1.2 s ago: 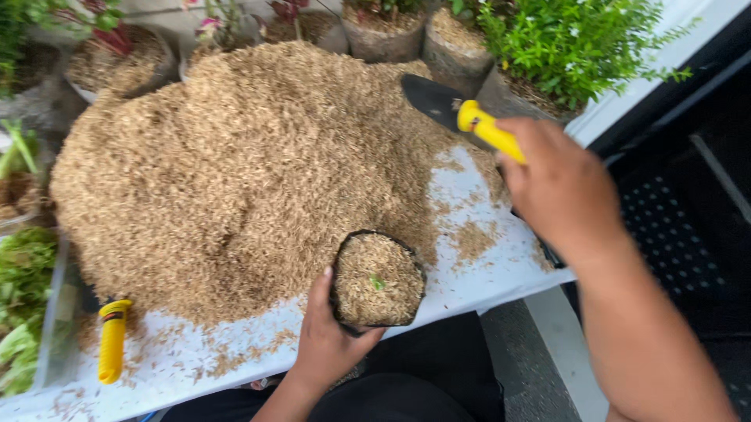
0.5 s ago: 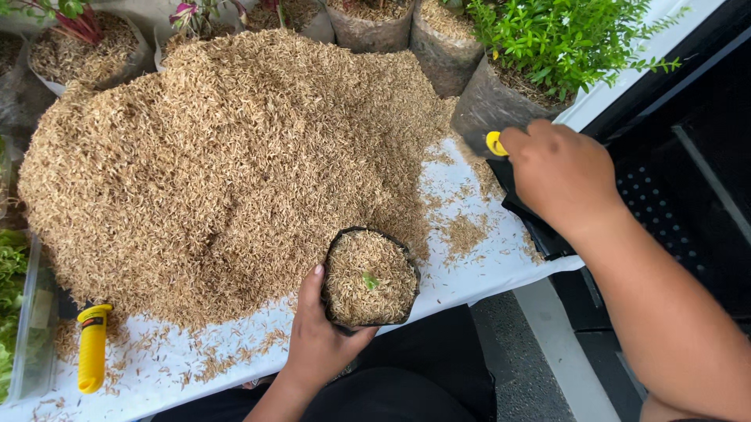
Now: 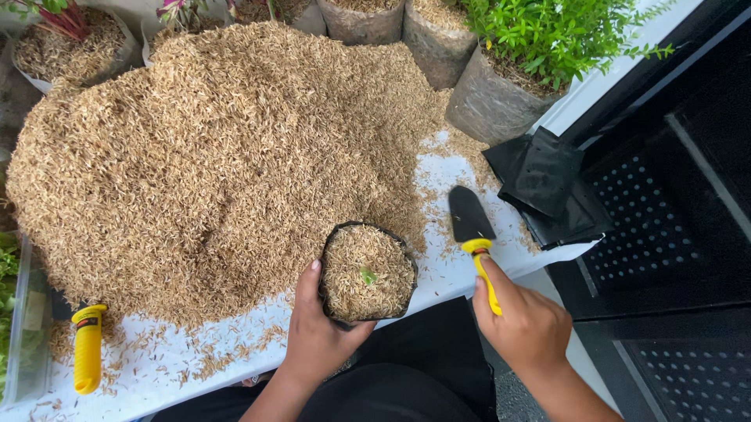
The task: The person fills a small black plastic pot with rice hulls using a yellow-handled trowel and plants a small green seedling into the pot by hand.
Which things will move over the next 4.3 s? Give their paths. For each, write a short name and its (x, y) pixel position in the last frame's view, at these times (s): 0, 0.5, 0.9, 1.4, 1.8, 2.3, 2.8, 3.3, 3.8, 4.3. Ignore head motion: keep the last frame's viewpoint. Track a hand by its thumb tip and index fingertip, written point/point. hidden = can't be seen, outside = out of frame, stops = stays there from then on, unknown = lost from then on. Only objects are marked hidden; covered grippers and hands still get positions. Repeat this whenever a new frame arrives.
yellow-handled trowel with black blade: (476, 245) (498, 236) (483, 214) (464, 195) (474, 176) (485, 171) (479, 160) (463, 170) (458, 216) (421, 202)
left hand: (372, 319)/(313, 267) (372, 319)/(314, 265) (372, 318)/(314, 268) (370, 318)/(313, 266) (369, 317)/(311, 269) (371, 318)/(313, 267) (372, 318)/(315, 265) (375, 318)/(307, 267) (380, 310)/(318, 259) (385, 313)/(329, 265)
right hand: (484, 279)/(485, 259) (487, 268)/(501, 250) (473, 244)/(486, 221) (458, 227)/(466, 201) (483, 216)/(477, 194) (501, 213)/(484, 186) (487, 196)/(476, 174) (474, 208)/(465, 184) (467, 256)/(471, 230) (440, 228)/(442, 211)

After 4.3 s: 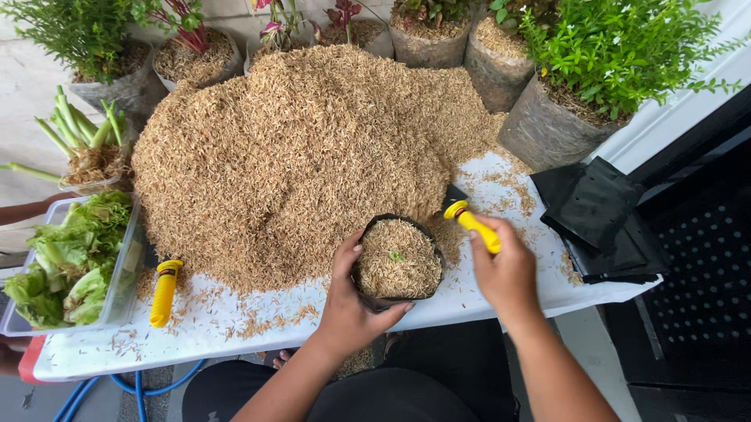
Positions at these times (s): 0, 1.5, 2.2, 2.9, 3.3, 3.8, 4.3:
yellow-handled trowel with black blade: (458, 210) (497, 233) (542, 242) (552, 264) (535, 258) (534, 266) (549, 277)
left hand: (407, 305)/(362, 248) (405, 304)/(385, 235) (386, 295)/(365, 277) (394, 308)/(376, 286) (399, 302)/(380, 258) (396, 275)/(397, 256) (400, 257)/(392, 249)
right hand: (472, 236)/(477, 222) (572, 227)/(567, 214) (634, 226)/(629, 212) (646, 263)/(648, 243) (621, 268)/(632, 252) (626, 283)/(632, 272) (642, 298)/(647, 286)

